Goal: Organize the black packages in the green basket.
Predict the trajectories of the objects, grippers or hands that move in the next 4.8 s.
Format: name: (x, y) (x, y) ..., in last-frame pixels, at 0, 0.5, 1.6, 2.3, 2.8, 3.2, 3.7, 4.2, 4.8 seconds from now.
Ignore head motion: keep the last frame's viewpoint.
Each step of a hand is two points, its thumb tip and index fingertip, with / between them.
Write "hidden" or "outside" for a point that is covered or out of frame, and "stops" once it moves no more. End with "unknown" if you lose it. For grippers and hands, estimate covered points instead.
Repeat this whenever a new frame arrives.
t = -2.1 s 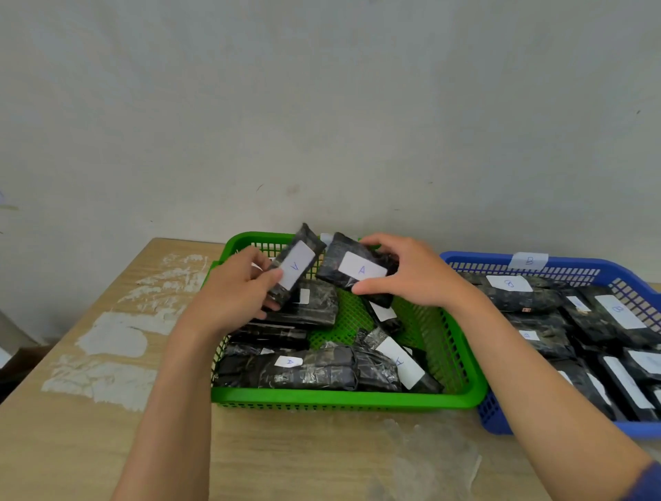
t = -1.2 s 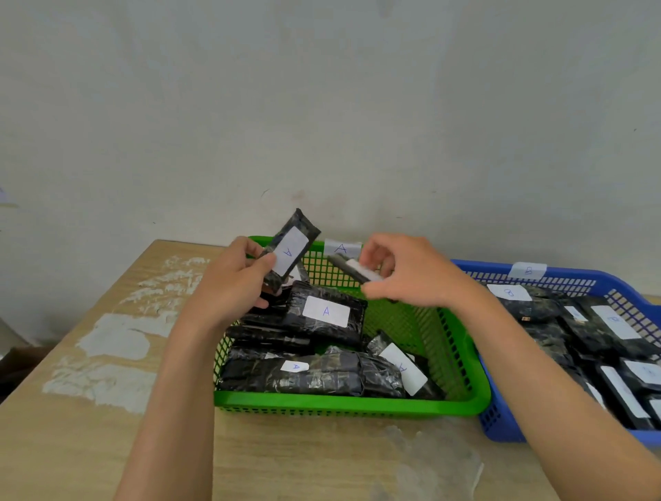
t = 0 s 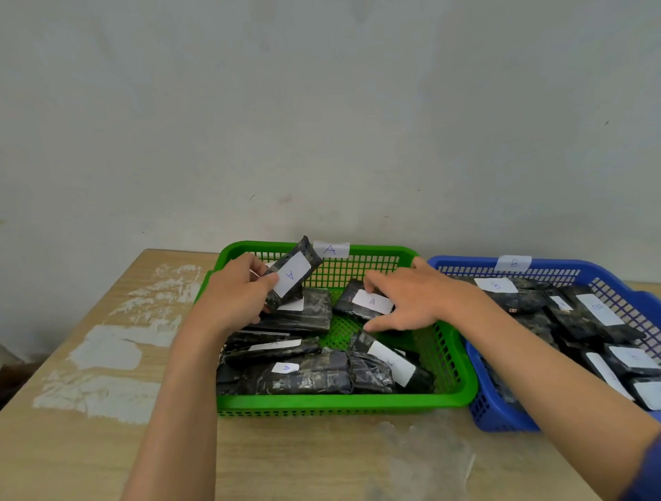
slim black package with A label: (292, 272) (308, 294) (362, 284) (374, 284) stops
narrow black package with long A label: (391, 363) (391, 363) (391, 363) (391, 363) (380, 348) (370, 345) stops
long black package with small label: (297, 375) (297, 375) (297, 375) (297, 375) (297, 375) (297, 375) (297, 375) (287, 368) (291, 335)
thick glossy black package with A label: (371, 373) (371, 373) (371, 373) (371, 373) (371, 373) (371, 373) (377, 342) (376, 367) (392, 373)
left hand: (270, 273)/(267, 280) (291, 284)/(286, 293) (267, 287)/(276, 268) (356, 354)/(358, 353) (351, 355)/(356, 351) (349, 350)/(355, 347) (347, 366)/(342, 331) (320, 357)/(331, 343) (320, 289)/(325, 276)
right hand: (367, 331)/(376, 296) (343, 302)/(333, 252) (362, 300)/(371, 294) (357, 318)/(358, 312) (372, 352)/(366, 331) (365, 315)/(361, 313) (386, 344)/(378, 317) (397, 383)/(388, 362) (365, 344)/(364, 324)

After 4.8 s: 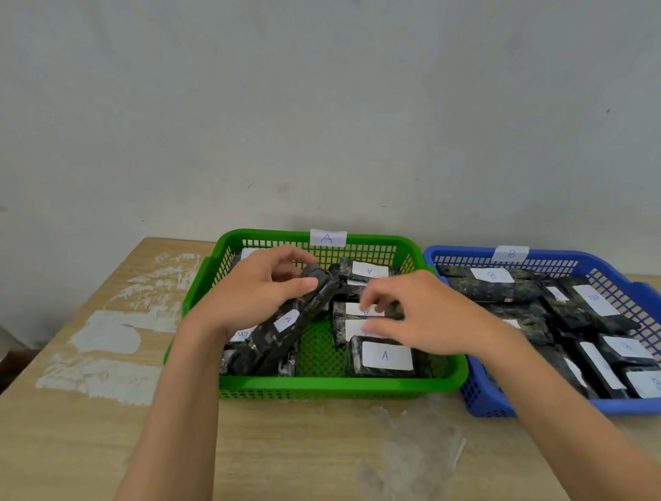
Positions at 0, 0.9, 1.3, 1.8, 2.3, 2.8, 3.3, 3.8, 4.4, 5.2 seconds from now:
wide black package with A label: (352, 289) (352, 289) (352, 289) (352, 289) (352, 285) (358, 305) stops
thin black package with EXCEPTION label: hidden (277, 304) (276, 308) (275, 290) (269, 260) (269, 280) (335, 271) (364, 275) stops
narrow black package with long A label: (358, 331) (358, 331) (358, 331) (358, 331) (358, 331) (358, 331) (358, 331) (374, 329) hidden hidden
long black package with small label: (286, 320) (359, 237) (344, 252) (341, 258) (355, 259) stops
boxy black package with large bold A: (246, 257) (246, 257) (246, 257) (246, 257) (246, 257) (246, 257) (246, 257) (246, 257) (246, 257) (268, 267)
flat shiny wrinkled black package: (271, 364) (271, 364) (271, 364) (271, 364) (271, 364) (271, 364) (271, 364) (265, 357) (271, 351) (279, 353)
left hand: (315, 276)/(320, 262) (277, 332)/(291, 312) (276, 338)/(290, 317) (283, 312)/(292, 300) (278, 242)/(287, 246) (274, 248)/(282, 247) (317, 264)/(312, 256) (287, 352)/(301, 323) (277, 348)/(290, 321) (272, 286)/(276, 255)
right hand: (359, 330)/(359, 310) (359, 261)/(363, 227) (352, 262)/(340, 238) (332, 269)/(326, 246) (359, 277)/(358, 261) (364, 310)/(365, 293) (338, 281)/(338, 258) (371, 324)/(367, 319) (318, 333)/(309, 311) (294, 368)/(292, 325)

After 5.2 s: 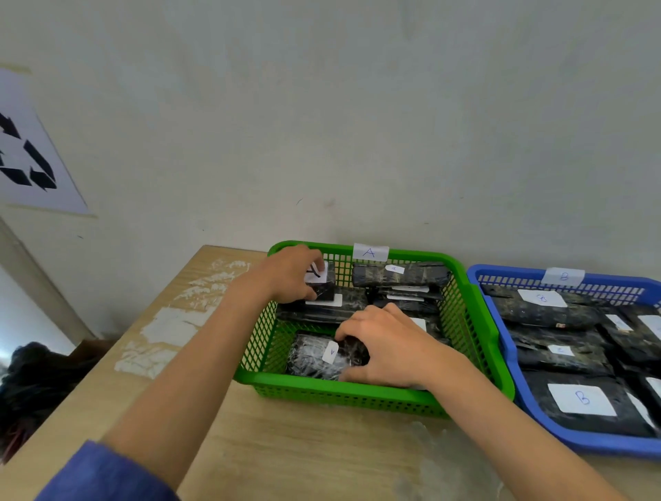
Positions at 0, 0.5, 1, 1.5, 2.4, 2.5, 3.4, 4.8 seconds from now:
boxy black package with large bold A: (315, 277) (304, 302) (296, 315) (316, 338) (290, 333) (293, 325) (297, 321) hidden
flat shiny wrinkled black package: (325, 356) (332, 359) (344, 354) (377, 278) (336, 349) (334, 349) (320, 355) (353, 359)
left hand: (317, 295)/(321, 266) (309, 318)/(321, 291) (300, 333)/(319, 300) (323, 358)/(334, 316) (293, 318)/(315, 316) (297, 316)/(309, 313) (301, 319)/(306, 310) (352, 363)/(338, 312)
right hand: (335, 375)/(334, 334) (344, 380)/(332, 338) (357, 355)/(342, 325) (397, 281)/(396, 252) (352, 343)/(345, 320) (350, 345)/(343, 322) (336, 350)/(329, 327) (343, 328)/(343, 320)

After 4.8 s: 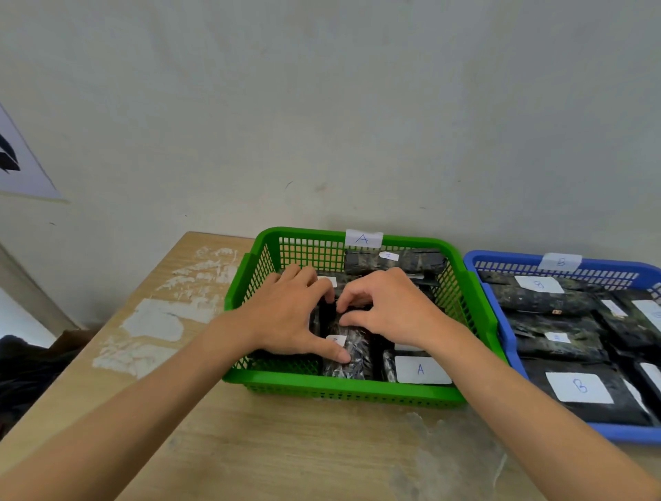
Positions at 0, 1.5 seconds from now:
left hand: (347, 357)/(331, 302) (360, 287)/(353, 234)
right hand: (337, 320)/(336, 311) (409, 296)/(409, 253)

